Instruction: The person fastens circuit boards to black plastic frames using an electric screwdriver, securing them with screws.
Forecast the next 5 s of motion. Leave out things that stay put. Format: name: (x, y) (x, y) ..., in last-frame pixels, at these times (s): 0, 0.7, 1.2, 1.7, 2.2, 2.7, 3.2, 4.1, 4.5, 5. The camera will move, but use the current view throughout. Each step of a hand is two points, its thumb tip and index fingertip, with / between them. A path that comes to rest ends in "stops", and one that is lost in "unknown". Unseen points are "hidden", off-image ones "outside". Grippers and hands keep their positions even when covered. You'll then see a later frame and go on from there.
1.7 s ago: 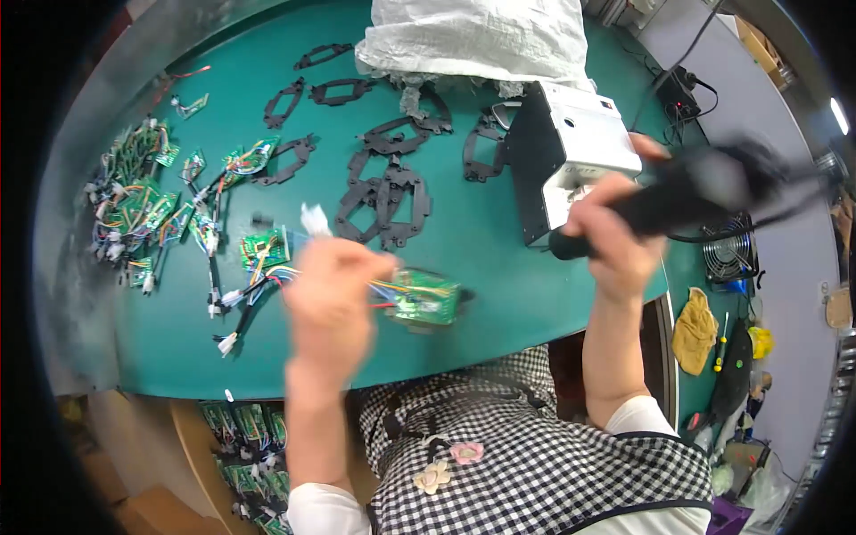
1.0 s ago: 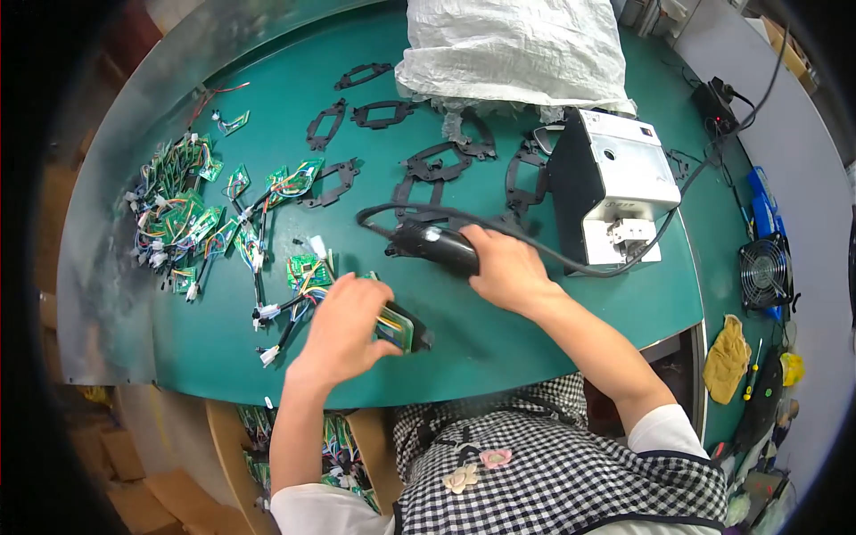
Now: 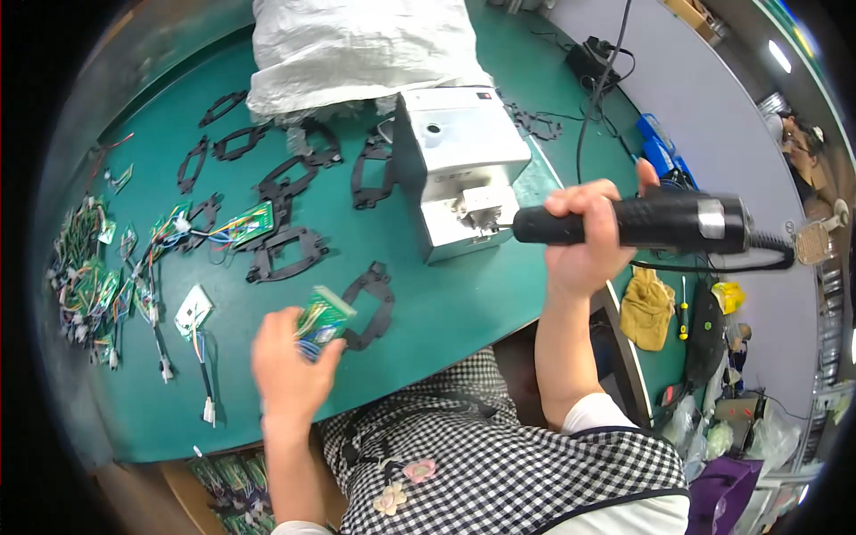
black electric screwdriver: (629, 222) (584, 153) (505, 220) (545, 224) (590, 230) (502, 256) (430, 269) (607, 229) (444, 229) (386, 259)
green circuit board with wires: (325, 317) (372, 314) (389, 305) (395, 303) (399, 306) (396, 306) (383, 314) (391, 313) (379, 319) (389, 310)
black plastic frame: (366, 306) (366, 306) (407, 320) (408, 314) (411, 307) (403, 314) (403, 314) (403, 315) (398, 329) (402, 316)
left hand: (328, 346)/(299, 314) (375, 351)/(352, 311) (395, 347)/(378, 306) (395, 345)/(379, 305) (396, 337)/(381, 297) (399, 340)/(384, 298) (391, 328)/(381, 291) (384, 346)/(365, 320) (393, 344)/(373, 324) (389, 340)/(372, 323)
right hand: (590, 203)/(632, 161) (530, 167)/(553, 118) (419, 248)/(455, 184) (465, 254)/(510, 172) (516, 237)/(555, 171) (417, 309)/(422, 241) (395, 317)/(389, 260) (562, 218)/(607, 162) (358, 277)/(388, 189) (343, 309)/(337, 252)

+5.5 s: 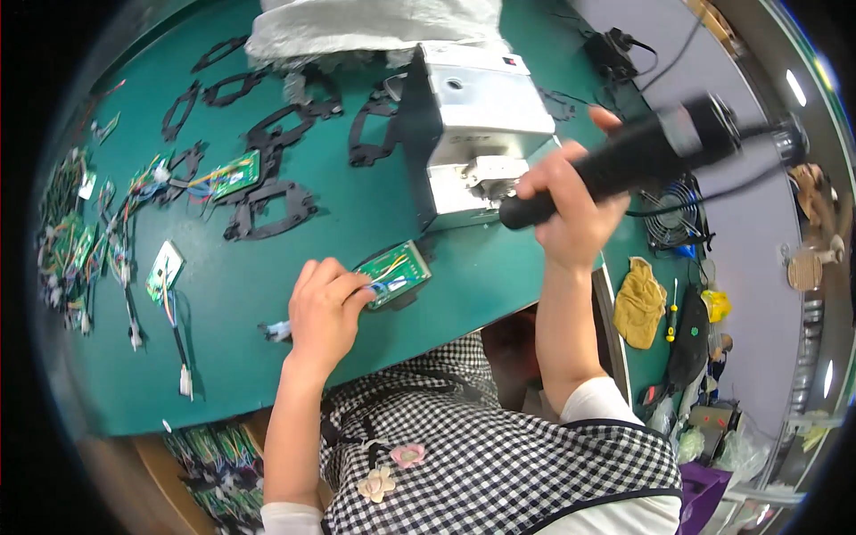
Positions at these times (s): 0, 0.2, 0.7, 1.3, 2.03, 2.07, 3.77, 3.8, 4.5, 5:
black electric screwdriver: (626, 160) (550, 270) (421, 292) (541, 259) (540, 252) (542, 253) (475, 182) (471, 183) (632, 163) (616, 167)
green circuit board with wires: (395, 273) (398, 273) (312, 220) (227, 163) (234, 155) stops
green circuit board with wires: (165, 270) (165, 270) (165, 270) (165, 270) (165, 270) (165, 270) (366, 288) (366, 289) (361, 283) (379, 281)
black plastic frame: (400, 276) (402, 275) (315, 220) (234, 165) (239, 159) stops
black plastic frame: (270, 210) (270, 210) (270, 210) (270, 210) (320, 282) (328, 284) (378, 288) (378, 289) (372, 285) (388, 281)
left hand: (367, 293)/(362, 283) (371, 290)/(369, 282) (371, 297)/(368, 295) (196, 182)/(196, 166) (299, 269)/(274, 282) (292, 272)/(266, 284) (360, 314)/(356, 271) (361, 316)/(356, 271) (349, 332)/(333, 268) (358, 314)/(349, 272)
right hand: (548, 168)/(593, 114) (460, 279)/(530, 179) (346, 324)/(332, 260) (474, 275)/(510, 194) (486, 262)/(515, 201) (490, 262)/(519, 203) (375, 229)/(412, 150) (371, 234)/(399, 156) (568, 154)/(613, 114) (548, 175)/(583, 122)

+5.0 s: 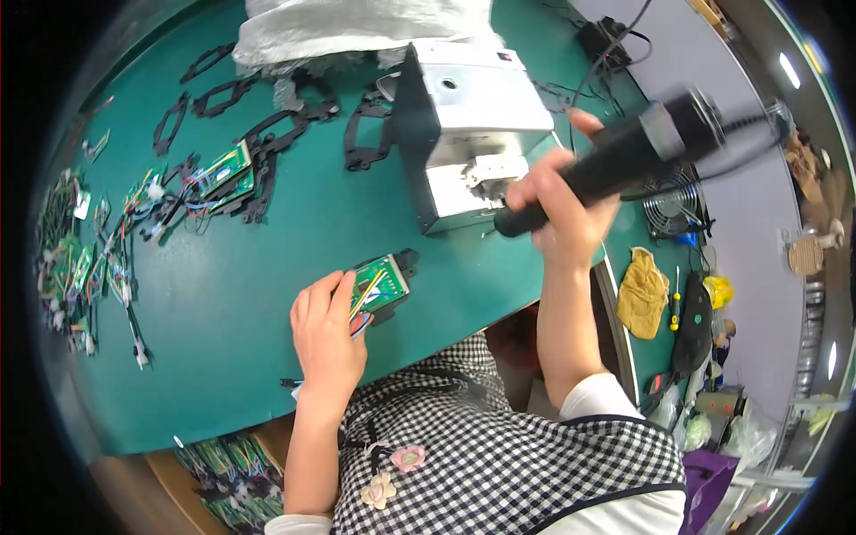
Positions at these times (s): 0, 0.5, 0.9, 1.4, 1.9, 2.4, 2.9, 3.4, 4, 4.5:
black electric screwdriver: (615, 160) (506, 205) (408, 251) (617, 123) (449, 177) (372, 171) (640, 148) (492, 191) (326, 195) (626, 139)
green circuit board with wires: (379, 284) (379, 282) (358, 310) (392, 282) (388, 287) (393, 294) (401, 283) (398, 288) (402, 283) (405, 278)
black plastic frame: (388, 284) (386, 287) (392, 286) (400, 284) (396, 297) (403, 303) (410, 284) (404, 298) (408, 289) (412, 281)
left hand: (359, 318)/(348, 276) (361, 321)/(353, 277) (353, 318)/(353, 274) (369, 314)/(356, 273) (374, 312)/(371, 292) (377, 318)/(376, 297) (374, 320)/(371, 297) (378, 315)/(378, 293) (375, 311)/(380, 286) (374, 301)/(372, 277)
right hand: (546, 172)/(579, 115) (408, 257)/(439, 171) (373, 310)/(359, 242) (542, 131)/(596, 76) (355, 229)/(393, 131) (332, 246)/(331, 166) (562, 144)/(610, 93) (386, 240)/(435, 135) (313, 285)/(300, 218) (558, 135)/(600, 86)

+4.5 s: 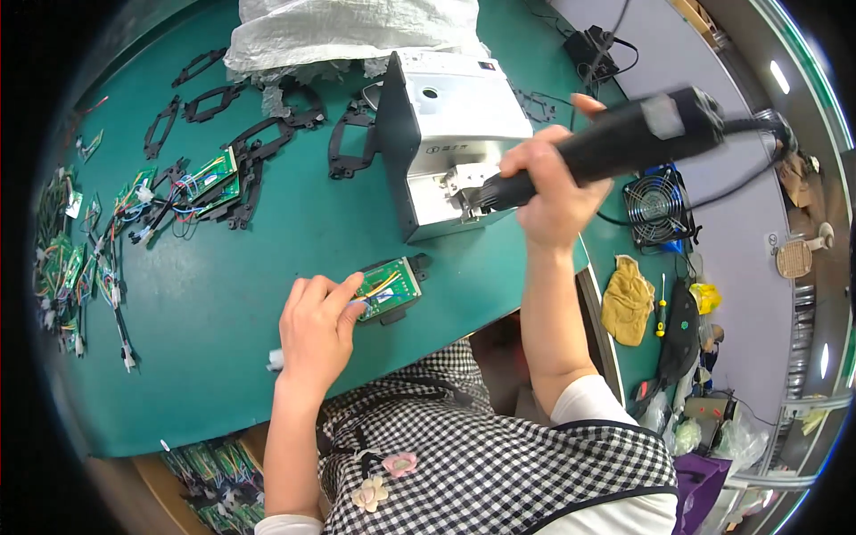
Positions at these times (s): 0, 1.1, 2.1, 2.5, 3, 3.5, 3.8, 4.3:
black electric screwdriver: (605, 147) (425, 290) (496, 247) (503, 232) (557, 288) (522, 296) (530, 296) (574, 283)
green circuit board with wires: (388, 288) (348, 284) (205, 156) (193, 165) stops
black plastic frame: (395, 290) hidden (213, 154) (206, 160) (198, 167) stops
black plastic frame: (242, 195) (242, 195) (242, 195) (249, 184) (342, 329) (327, 332) (330, 316) (330, 316)
left hand: (357, 310)/(355, 286) (359, 296)/(361, 299) (217, 200)/(217, 181) (256, 156)/(240, 169) (337, 274)/(322, 273) (324, 345)/(313, 339) (310, 285)/(303, 282) (309, 300)/(310, 294)
right hand: (536, 144)/(579, 95) (343, 340)/(323, 274) (419, 265)/(451, 207) (438, 249)/(466, 198) (487, 296)/(541, 228) (452, 321)/(484, 242) (455, 318)/(487, 237) (582, 298)/(592, 193)

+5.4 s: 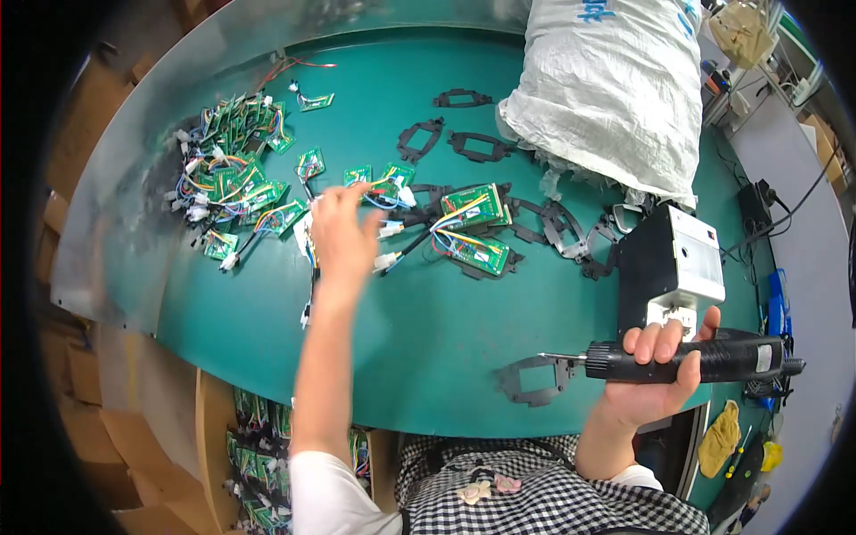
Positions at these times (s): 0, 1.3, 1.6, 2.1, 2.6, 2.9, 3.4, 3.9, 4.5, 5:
black electric screwdriver: (685, 360) (714, 415) (699, 377) (690, 362) (676, 357) (677, 358) (629, 375) (761, 333) (705, 363) (675, 379)
green circuit board with wires: (393, 181) (471, 352) (542, 373) (526, 373) (537, 382) (537, 380) (531, 382) (569, 375) (572, 370) (567, 368)
black plastic frame: (536, 379) (536, 379) (536, 379) (536, 379) (543, 380) (544, 378) (561, 377) (578, 375) stops
left hand: (381, 231)/(375, 198) (475, 388)/(459, 349) (527, 394)/(538, 360) (510, 397)/(521, 360) (524, 404)/(531, 368) (522, 403)/(529, 367) (521, 402)/(531, 366) (549, 403)/(562, 365) (545, 393)/(558, 365) (543, 392)/(558, 364)
right hand: (698, 361)/(711, 306) (708, 415)/(731, 365) (670, 373)/(697, 326) (651, 359)/(689, 304) (628, 353)/(666, 302) (629, 355)/(668, 303) (562, 374)/(585, 326) (732, 322)/(761, 292) (652, 366)/(688, 319) (616, 383)/(644, 342)

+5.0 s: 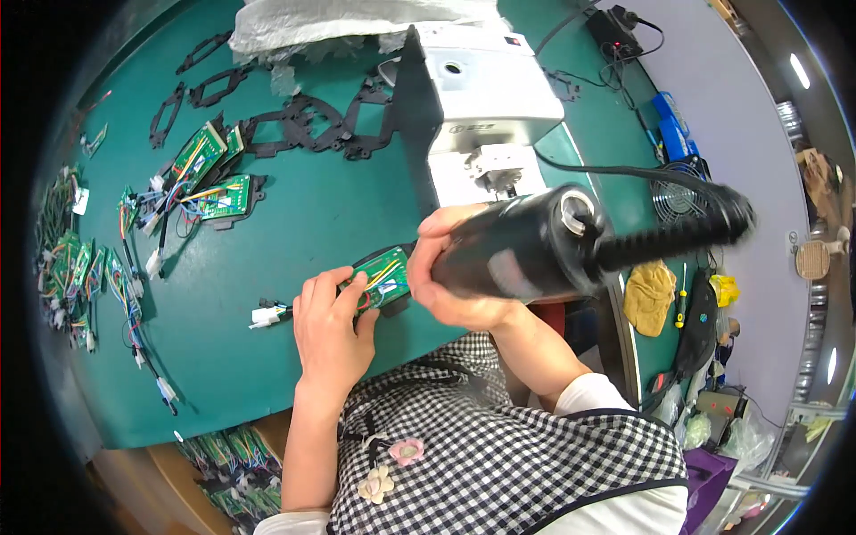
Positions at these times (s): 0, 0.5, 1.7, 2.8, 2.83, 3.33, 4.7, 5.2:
black electric screwdriver: (515, 250) (634, 135) (668, 179) (431, 300) (432, 297) (596, 261) (532, 283) (558, 286)
green circuit board with wires: (381, 278) (382, 283) (388, 281) hidden hidden (287, 201) (193, 179) (208, 140)
black plastic frame: (387, 281) (391, 288) (394, 284) hidden hidden (275, 214) (194, 178) (209, 137)
left hand: (367, 318)/(361, 280) (362, 322)/(351, 292) (371, 327)/(363, 289) (368, 298)/(364, 304) (366, 299)/(359, 309) (255, 243)/(255, 233) (200, 211)/(175, 178) (210, 169)/(197, 145)
right hand: (422, 284)/(433, 214) (551, 150)/(599, 88) (573, 161)/(624, 102) (339, 336)/(320, 263) (338, 339)/(312, 275) (553, 289)/(578, 193) (469, 293)/(501, 251) (492, 289)/(526, 249)

